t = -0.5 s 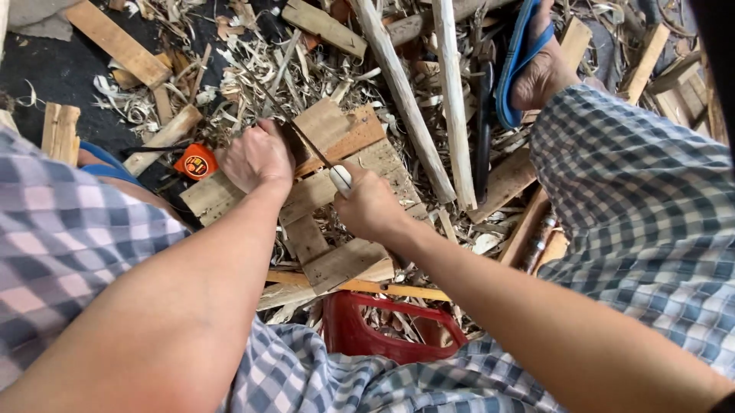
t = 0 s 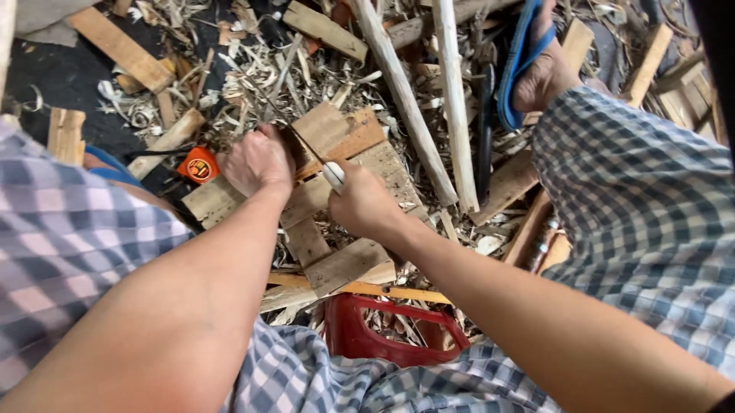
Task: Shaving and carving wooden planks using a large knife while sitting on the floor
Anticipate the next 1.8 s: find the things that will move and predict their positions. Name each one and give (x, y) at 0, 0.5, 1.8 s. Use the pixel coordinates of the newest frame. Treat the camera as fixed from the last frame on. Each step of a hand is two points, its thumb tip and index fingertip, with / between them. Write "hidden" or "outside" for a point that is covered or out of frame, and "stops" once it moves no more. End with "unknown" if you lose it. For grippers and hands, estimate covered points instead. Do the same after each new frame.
hand saw with white handle: (286, 122) (286, 122) (332, 181)
left hand: (262, 125)/(267, 145) (259, 125)/(266, 146) (244, 116)/(258, 148)
right hand: (335, 198)/(326, 174) (333, 200)/(324, 175) (399, 274)/(386, 242)

